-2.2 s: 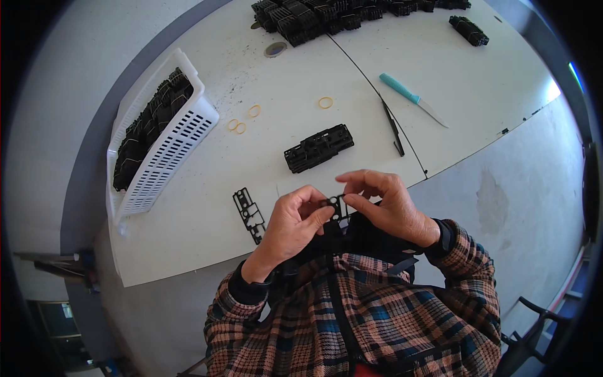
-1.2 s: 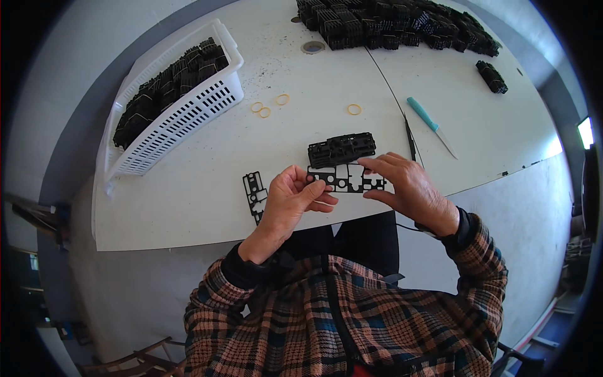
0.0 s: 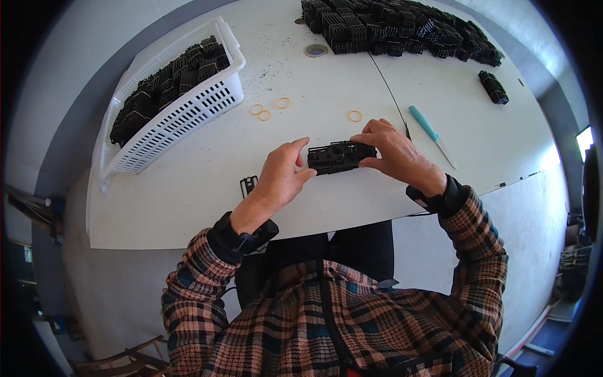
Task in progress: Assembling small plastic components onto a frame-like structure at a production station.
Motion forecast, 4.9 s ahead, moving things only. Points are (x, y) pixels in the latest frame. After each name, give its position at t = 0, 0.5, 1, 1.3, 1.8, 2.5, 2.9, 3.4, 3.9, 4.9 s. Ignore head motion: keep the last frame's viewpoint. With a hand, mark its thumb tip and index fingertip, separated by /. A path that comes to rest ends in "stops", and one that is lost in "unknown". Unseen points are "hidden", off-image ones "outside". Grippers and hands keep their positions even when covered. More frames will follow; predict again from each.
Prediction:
left hand: (311, 174)/(305, 142) (312, 171)/(309, 140) (316, 169)/(316, 143) (316, 171)/(314, 150) (316, 171)/(313, 151) (314, 169)/(313, 150) (316, 169)/(309, 159) (316, 170)/(308, 161) (315, 171)/(308, 161) (350, 177)/(340, 146)
right hand: (364, 165)/(355, 140) (365, 163)/(355, 139) (364, 164)/(353, 141) (364, 162)/(352, 140) (365, 161)/(350, 142) (362, 162)/(350, 141) (363, 162)/(354, 140) (364, 164)/(356, 143) (365, 165)/(361, 149) (362, 166)/(360, 152)

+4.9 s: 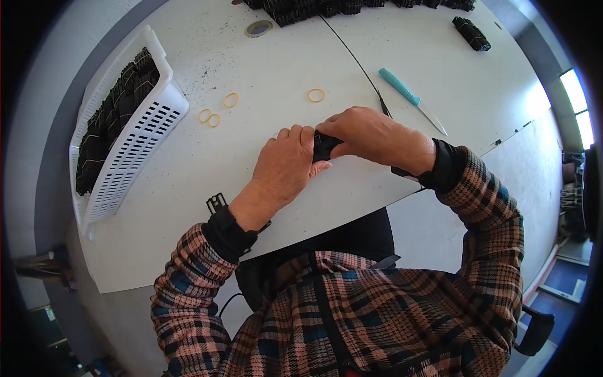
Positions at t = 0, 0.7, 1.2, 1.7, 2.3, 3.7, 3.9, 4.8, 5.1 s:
black plastic cut-out frame: (319, 146) (321, 144) (321, 144) (320, 144) (318, 144) (316, 145) (318, 145) (306, 149) (309, 152)
left hand: (324, 167)/(306, 135) (320, 164)/(306, 132) (323, 163)/(306, 135) (321, 164)/(303, 137) (318, 162)/(307, 136) (317, 157)/(305, 131) (324, 161)/(306, 130) (297, 175)/(283, 144) (299, 176)/(284, 152)
right hand: (336, 154)/(330, 137) (349, 148)/(332, 124) (345, 151)/(332, 127) (348, 150)/(333, 124) (345, 149)/(334, 129) (329, 149)/(315, 122) (329, 150)/(318, 123) (329, 148)/(320, 121) (333, 158)/(319, 124)

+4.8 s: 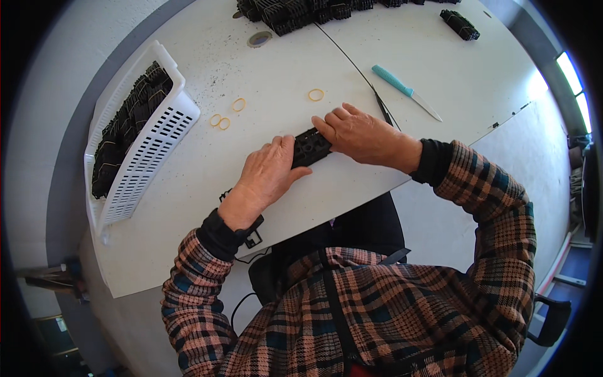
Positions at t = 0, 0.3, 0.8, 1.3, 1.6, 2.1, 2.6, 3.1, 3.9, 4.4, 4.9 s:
left hand: (303, 172)/(289, 144) (305, 173)/(290, 152) (307, 165)/(289, 152) (308, 168)/(290, 147) (309, 169)/(293, 145) (307, 170)/(292, 140) (299, 173)/(288, 155) (297, 170)/(288, 150) (301, 171)/(290, 155) (299, 170)/(291, 153) (267, 180)/(242, 144)
right hand: (332, 146)/(320, 120) (336, 155)/(320, 123) (335, 161)/(320, 123) (321, 154)/(301, 118) (315, 168)/(301, 135) (313, 171)/(298, 136) (313, 171)/(300, 135) (316, 163)/(300, 134) (319, 159)/(294, 133) (315, 161)/(293, 134) (313, 172)/(290, 138)

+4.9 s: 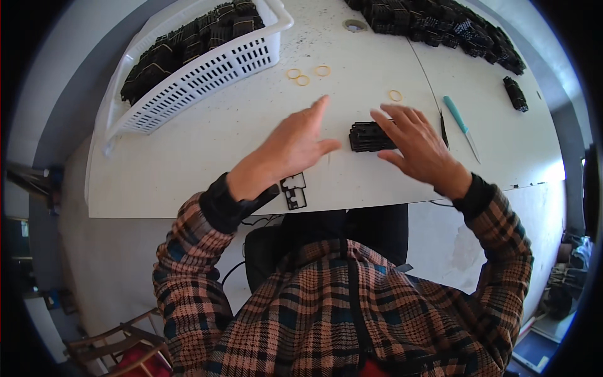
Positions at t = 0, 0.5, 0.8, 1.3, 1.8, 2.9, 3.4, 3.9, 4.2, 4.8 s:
black plastic cut-out frame: (293, 187) (293, 187) (289, 182) (305, 185) (328, 183) (339, 183) (344, 187) (363, 200) (362, 211) (346, 194)
left hand: (335, 145)/(322, 102) (241, 160)/(233, 135) (251, 175)/(247, 158) (299, 185)/(302, 177) (315, 182)/(312, 175) (327, 189)/(321, 177) (335, 192)/(327, 179) (325, 187)/(309, 167) (352, 217)/(349, 199) (337, 202)/(332, 197)
right hand: (379, 155)/(374, 116) (308, 220)/(303, 200) (314, 217)/(306, 207) (332, 225)/(328, 219) (357, 221)/(360, 205) (353, 224)/(368, 197) (359, 222)/(365, 215) (387, 211)/(389, 203) (380, 209)/(377, 202) (386, 201)/(382, 185)

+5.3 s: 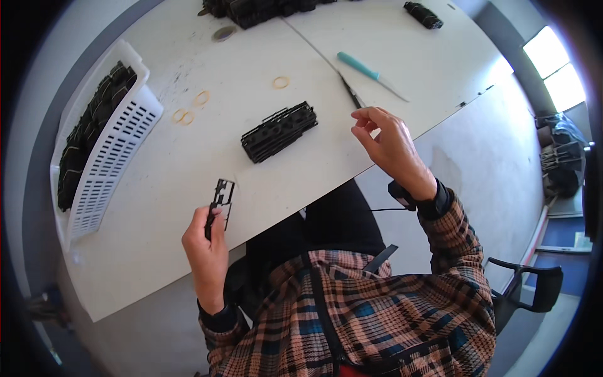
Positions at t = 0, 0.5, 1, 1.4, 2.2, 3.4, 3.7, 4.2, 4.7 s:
black plastic cut-out frame: (220, 206) (234, 202) (297, 171) (301, 167) (306, 168) (304, 165) (307, 166) stops
thin black craft knife: (352, 94) (356, 92) (376, 127) (351, 175) (331, 164) stops
left hand: (220, 214)/(218, 213) (231, 207)/(231, 207) (290, 181)/(285, 177) (295, 179)/(289, 175) (297, 179)/(293, 176) (296, 177)/(291, 175) (298, 177)/(293, 175) (300, 180)/(296, 178) (297, 184)/(296, 179)
right hand: (359, 129)/(357, 115) (362, 105)/(372, 98) (387, 144)/(379, 132) (363, 188)/(354, 166) (359, 195)/(336, 160) (360, 191)/(336, 162) (359, 189)/(335, 160) (357, 192)/(333, 162) (359, 194)/(335, 162)

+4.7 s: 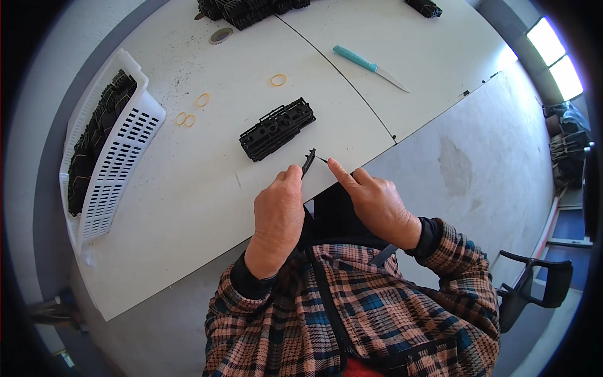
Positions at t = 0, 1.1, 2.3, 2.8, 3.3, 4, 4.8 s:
black plastic cut-out frame: (307, 164) (303, 167) (286, 171) (288, 171) stops
thin black craft knife: (327, 161) (322, 165) (305, 193) stops
left hand: (295, 182)/(294, 177) (291, 180)/(289, 177) (292, 165)/(280, 169) stops
right hand: (359, 190)/(332, 158) (351, 190)/(329, 163) (332, 214)/(312, 189) (334, 220)/(311, 191) (330, 215)/(313, 190) (335, 216)/(312, 190) (334, 220)/(311, 192)

